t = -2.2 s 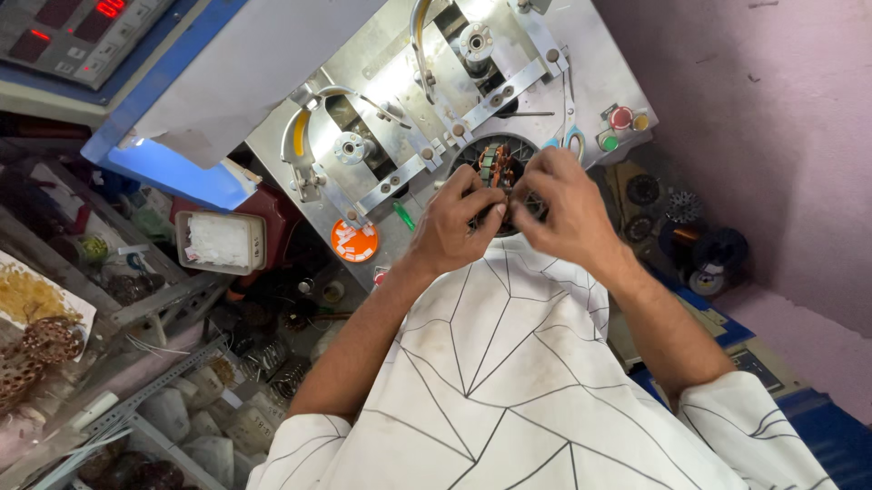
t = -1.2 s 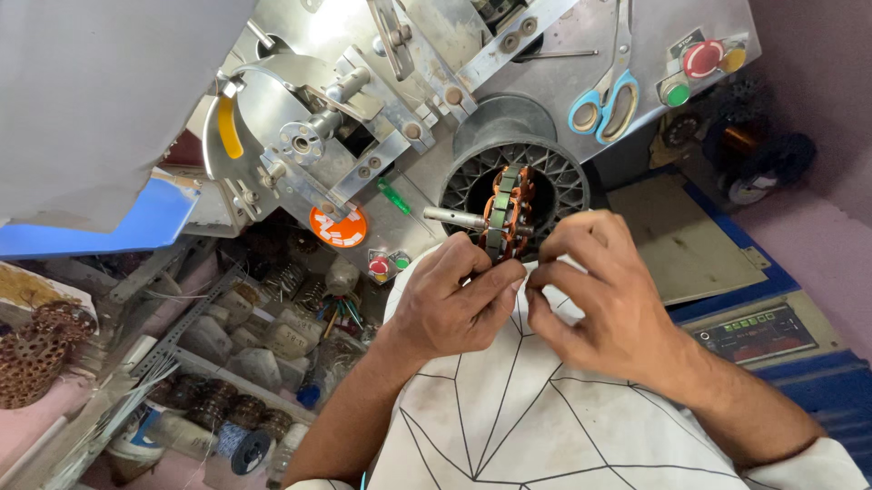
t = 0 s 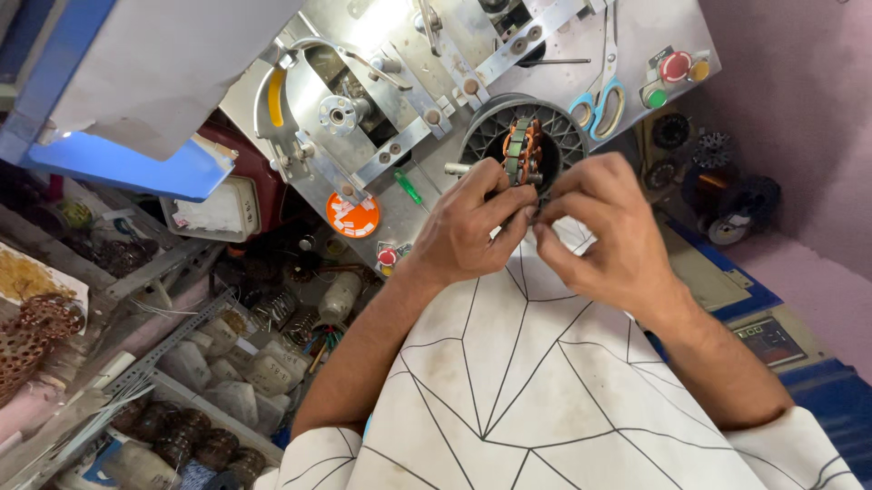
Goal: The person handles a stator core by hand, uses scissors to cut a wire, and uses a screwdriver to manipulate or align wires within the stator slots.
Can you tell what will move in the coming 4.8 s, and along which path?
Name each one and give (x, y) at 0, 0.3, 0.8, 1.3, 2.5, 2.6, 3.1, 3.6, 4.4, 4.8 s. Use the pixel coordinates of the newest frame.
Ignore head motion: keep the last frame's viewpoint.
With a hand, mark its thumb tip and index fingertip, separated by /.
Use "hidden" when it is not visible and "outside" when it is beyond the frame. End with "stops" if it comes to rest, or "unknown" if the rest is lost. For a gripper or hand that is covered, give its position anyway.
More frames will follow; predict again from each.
copper-wound stator with shaft: (522, 152) (524, 156) (528, 206) (527, 178) (532, 172) (532, 172) (554, 195) (538, 194) (529, 189) (525, 181)
blue-handled scissors: (608, 68) (608, 68) (608, 68) (608, 68) (618, 74) (623, 76) (690, 213) (600, 331) (578, 285) (577, 277)
left hand: (528, 210)/(530, 194) (530, 215)/(532, 199) (558, 160)/(564, 150) (525, 190)/(523, 177) (472, 184)/(469, 178) (457, 169)/(451, 164) (565, 237)/(557, 172) (552, 195)/(542, 174) (559, 188)/(556, 182) (557, 180)/(555, 176)
right hand: (546, 225)/(550, 213) (549, 224)/(555, 216) (547, 225)/(552, 219) (543, 201)/(563, 174) (601, 106)/(631, 95) (605, 108)/(627, 104) (659, 255)/(653, 236) (607, 386)/(590, 358) (584, 330)/(574, 325) (582, 327)/(576, 320)

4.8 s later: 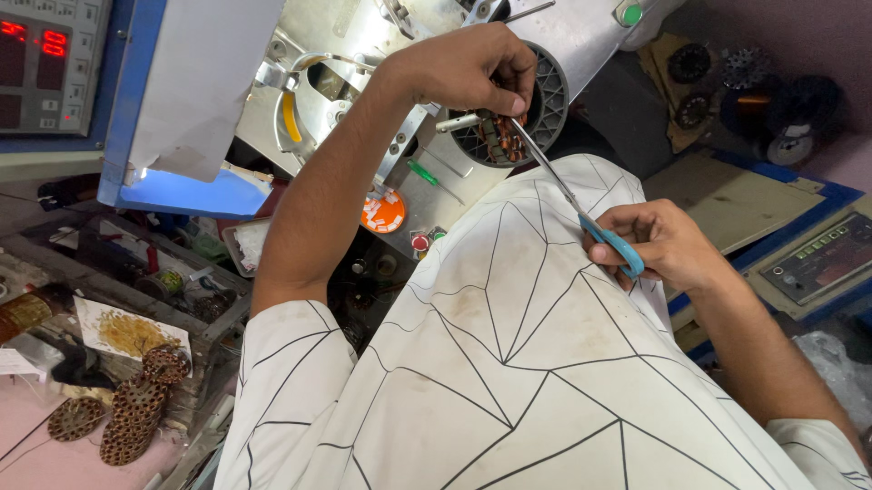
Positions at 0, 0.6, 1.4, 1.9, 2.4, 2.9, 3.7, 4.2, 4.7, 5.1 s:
copper-wound stator with shaft: (497, 125) (500, 125) (498, 125) (497, 126) (497, 127) (497, 126) (487, 148) (487, 148) (487, 148) (491, 132)
blue-handled scissors: (572, 201) (579, 204) (564, 190) (564, 191) (564, 193) (563, 190) (626, 157) (613, 92) (601, 32) (577, 46)
left hand: (519, 110)/(518, 108) (518, 108)/(526, 96) (523, 97)/(527, 85) stops
right hand: (593, 252)/(590, 249) (603, 254)/(594, 249) (589, 232)/(583, 232) (586, 232)/(581, 231) (588, 238)/(583, 234) (588, 235)/(582, 232) (613, 192)/(616, 190) outside (583, 76)/(613, 63) (567, 80)/(581, 69)

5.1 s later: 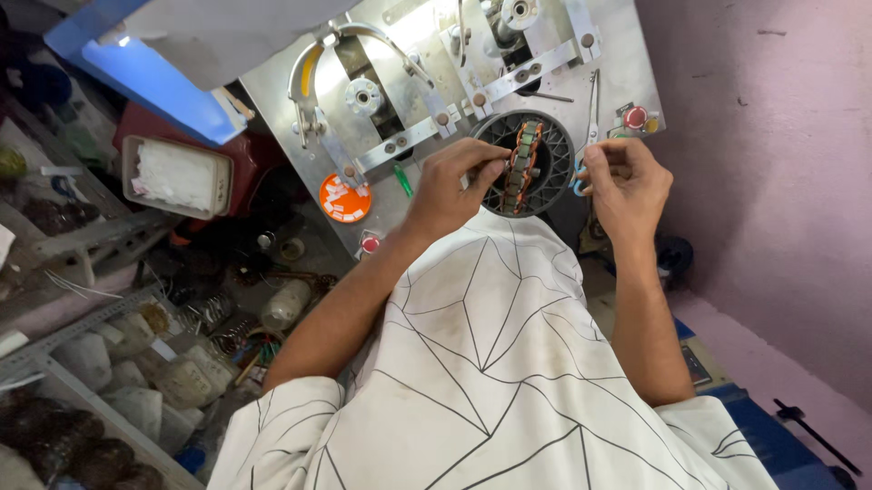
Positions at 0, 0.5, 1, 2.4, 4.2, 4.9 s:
copper-wound stator with shaft: (520, 166) (520, 158) (525, 180) (505, 170) (519, 185) (541, 165)
blue-handled scissors: (593, 133) (590, 175) stops
left hand: (497, 167)/(503, 149) (487, 172)/(490, 162) (488, 195)/(494, 193) (496, 157)/(486, 160) (509, 186)/(517, 161) (462, 158)/(460, 140)
right hand: (580, 155)/(588, 152) (499, 200)/(532, 158) (513, 236)/(535, 172) (518, 166)/(525, 160) (567, 173)/(571, 174) (566, 150)/(572, 146)

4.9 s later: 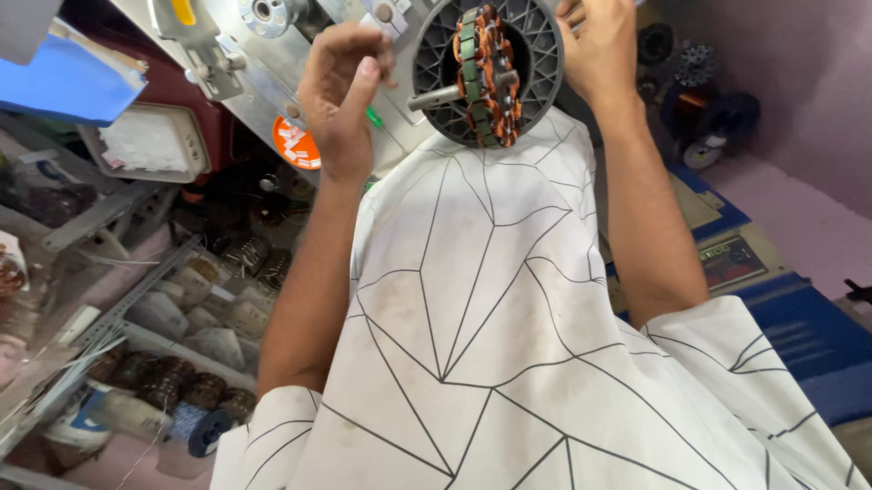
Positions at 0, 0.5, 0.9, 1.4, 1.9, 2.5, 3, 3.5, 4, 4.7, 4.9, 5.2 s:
copper-wound stator with shaft: (488, 76) (488, 76) (488, 76) (503, 68) (502, 76) (496, 72) (483, 73) (486, 74) (485, 81) (492, 76) stops
green-handled screwdriver: (375, 120) (370, 104) (401, 128) (617, 108) (596, 98) (486, 152) (481, 150) (617, 128) (570, 107) (556, 133) (564, 118) (549, 147)
left hand: (391, 73)/(383, 45) (367, 96)/(350, 117) (397, 119)/(393, 119) (470, 82)/(456, 45) (474, 70)/(479, 33) (477, 70)/(487, 30) (468, 73)/(477, 32) (473, 70)/(482, 32) (472, 78)/(480, 38) (478, 82)/(488, 40) (477, 77)/(488, 35) (480, 70)/(489, 30)
right hand: (552, 16)/(561, 8) (577, 31)/(580, 11) (557, 134)/(577, 104) (602, 117)/(645, 107) (580, 98)/(632, 89) (458, 150)/(486, 145) (455, 148)/(471, 148) (576, 100)/(572, 92) (523, 89)/(501, 79) (536, 114)/(546, 97) (541, 104)/(553, 82) (538, 103)/(529, 89)

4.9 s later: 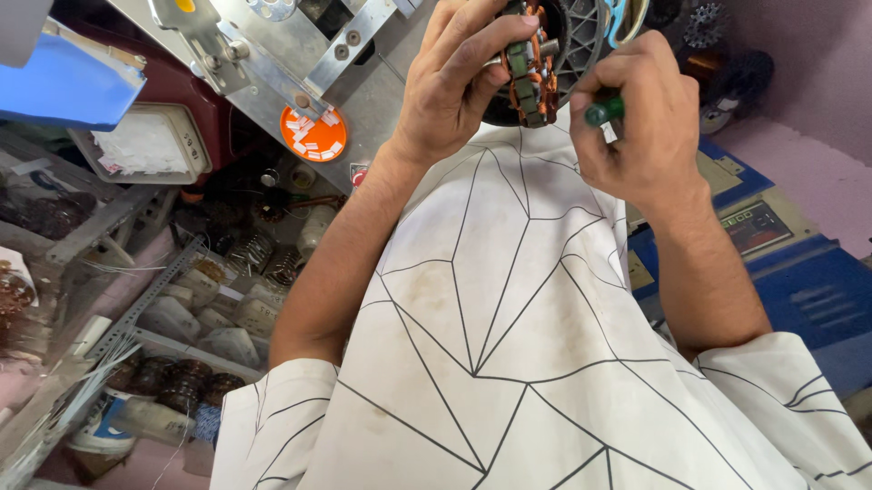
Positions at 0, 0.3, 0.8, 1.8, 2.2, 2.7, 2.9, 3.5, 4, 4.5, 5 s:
copper-wound stator with shaft: (529, 65) (532, 65) (536, 57) (538, 58) (543, 82) (542, 73) (538, 69) (545, 65) (519, 60) (505, 66) (539, 61)
green-handled screwdriver: (605, 110) (590, 144) (582, 132) (629, 58) (574, 110) (547, 147) (532, 131) (601, 130) (561, 63) (545, 121) (560, 65)
left hand: (511, 70)/(523, 24) (514, 63)/(525, 18) (518, 64)/(530, 15) (541, 86)/(551, 34) (546, 80)/(539, 57) unknown
right hand: (580, 96)/(597, 73) (578, 95)/(571, 83) (573, 97)/(572, 88) (573, 62)/(582, 46) (548, 96)/(555, 88) (543, 126)/(544, 123) (527, 114)/(528, 114) (560, 113)/(575, 112) (539, 71)/(545, 65) (545, 115)/(550, 99) (558, 73)/(575, 42)

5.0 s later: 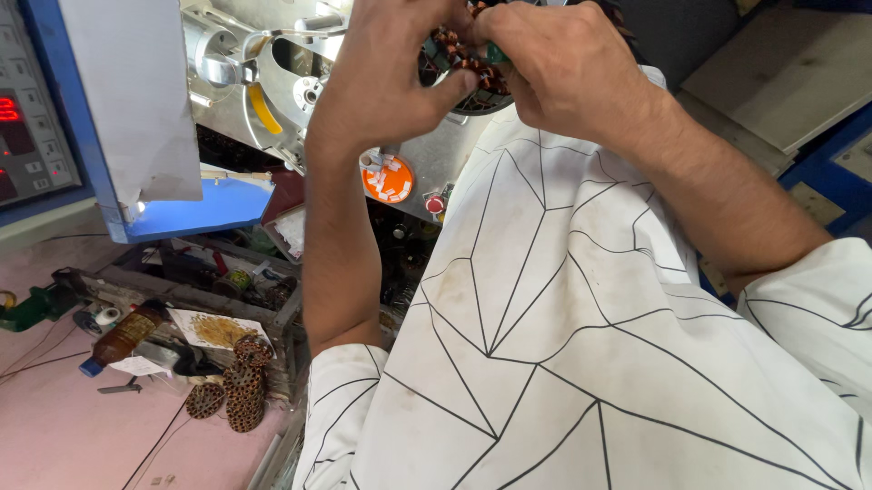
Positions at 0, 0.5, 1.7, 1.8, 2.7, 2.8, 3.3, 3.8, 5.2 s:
copper-wound stator with shaft: (467, 61) (471, 56) (457, 61) (459, 63) (482, 63) (484, 63) (460, 94) (443, 75) (446, 78)
green-handled screwdriver: (496, 53) (515, 77) (516, 61) (529, 61) (543, 55) outside (627, 17) (485, 95) (456, 57)
left hand: (465, 68)/(459, 38) (473, 37)/(462, 25) (495, 91)/(480, 73) (497, 84)/(483, 82) (486, 21)/outside (457, 52)/outside (517, 127)/(390, 52) (453, 105)/(375, 62) (428, 98)/(385, 47)
right hand: (504, 59)/(491, 32) (504, 91)/(501, 71) (495, 77)/(492, 46) (496, 74)/(497, 36) (522, 57)/(527, 5) (572, 17)/outside outside (490, 91)/(497, 81) (465, 57)/(465, 26)

